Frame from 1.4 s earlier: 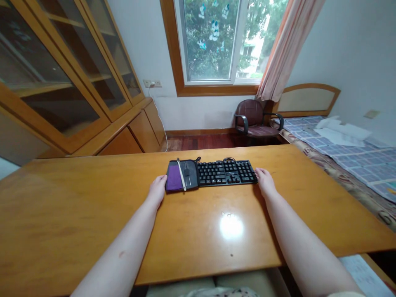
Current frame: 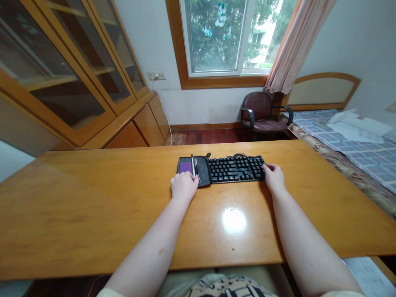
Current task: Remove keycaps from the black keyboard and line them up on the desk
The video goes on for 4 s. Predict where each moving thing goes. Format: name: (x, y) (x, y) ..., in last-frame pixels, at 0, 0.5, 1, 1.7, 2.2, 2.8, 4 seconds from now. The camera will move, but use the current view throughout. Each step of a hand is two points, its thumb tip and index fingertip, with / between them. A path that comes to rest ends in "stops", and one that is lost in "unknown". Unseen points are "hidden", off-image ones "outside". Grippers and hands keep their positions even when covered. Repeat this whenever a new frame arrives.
white toothbrush: (193, 168) (193, 167) (221, 205) (217, 199) stops
wire keycap puller: (197, 169) (197, 169) (197, 169) (197, 174) (198, 180) (227, 213) (220, 209)
purple cloth: (186, 167) (186, 167) (186, 167) (186, 167) (186, 167) (186, 167) (164, 172)
left hand: (197, 176)/(192, 179) (194, 177)/(192, 181) (213, 208)/(214, 204) (200, 179)/(195, 175) (197, 183)/(197, 179) (218, 213)/(217, 212) (163, 169)/(161, 165)

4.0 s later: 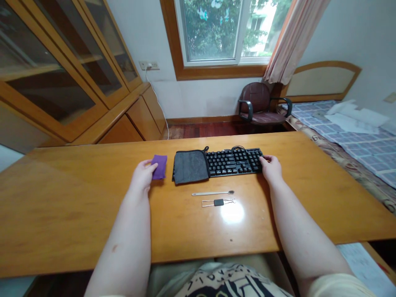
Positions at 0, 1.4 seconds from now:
purple cloth: (159, 167) (145, 176)

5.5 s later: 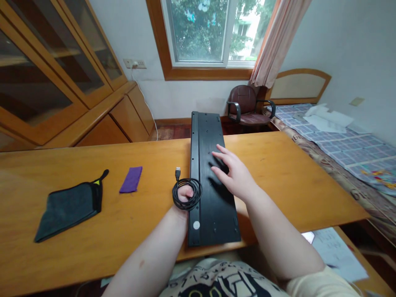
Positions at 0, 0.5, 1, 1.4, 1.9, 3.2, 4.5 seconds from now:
black keyboard: hidden (199, 170) (198, 167) (213, 155) (208, 155) (207, 167) (206, 167)
right hand: (214, 169)/(211, 153) (212, 244)/(201, 229) (228, 220)/(217, 206) (270, 177)/(273, 169) (267, 155)/(262, 151) (245, 156)/(244, 156) (216, 187)/(209, 187)

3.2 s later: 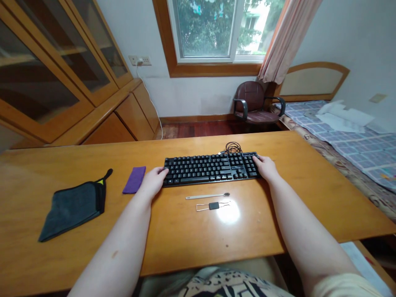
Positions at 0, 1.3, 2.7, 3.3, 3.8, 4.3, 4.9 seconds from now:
white toothbrush: (208, 196) (210, 194) (244, 165) (235, 166) (235, 174) (246, 198) (256, 170)
wire keycap puller: (214, 205) (214, 205) (229, 210) (224, 211) stops
left hand: (168, 170)/(167, 169) (165, 167)/(166, 168) (231, 232)/(235, 213) (203, 188)/(205, 171) (204, 186)/(205, 171) unknown
right hand: (254, 157)/(252, 157) (222, 191)/(215, 190) (246, 165)/(239, 161) (231, 167)/(230, 161) (234, 177)/(232, 173) (246, 196)/(240, 195) (254, 171)/(249, 167)

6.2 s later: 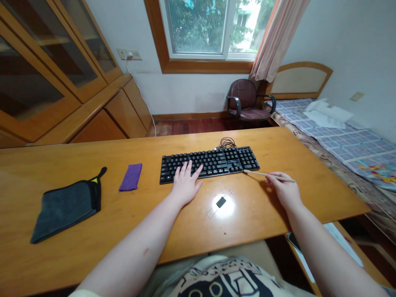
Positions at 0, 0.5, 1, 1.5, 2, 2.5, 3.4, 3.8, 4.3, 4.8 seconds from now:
white toothbrush: (268, 175) (281, 169) (220, 147) (173, 153) (201, 151) (228, 137) (190, 132) (200, 128) (204, 128) (192, 126)
right hand: (266, 176)/(267, 175) (284, 168)/(286, 167) (225, 142)/(223, 146) (176, 149)/(177, 151) (204, 146)/(207, 150) (229, 133)/(229, 136) (191, 124)/(193, 128) (200, 118)/(201, 125) (204, 119)/(207, 125) (196, 115)/(196, 123)

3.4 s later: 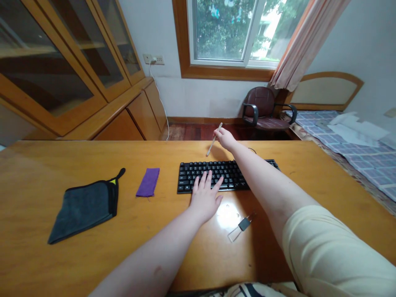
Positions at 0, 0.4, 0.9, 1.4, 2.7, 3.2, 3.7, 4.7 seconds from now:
white toothbrush: (214, 139) (226, 137) (231, 137) (219, 134) hidden (328, 199) (316, 205) (349, 222)
right hand: (214, 131)/(215, 135) (224, 126)/(225, 133) (229, 127)/(230, 134) (222, 123)/(220, 131) unknown

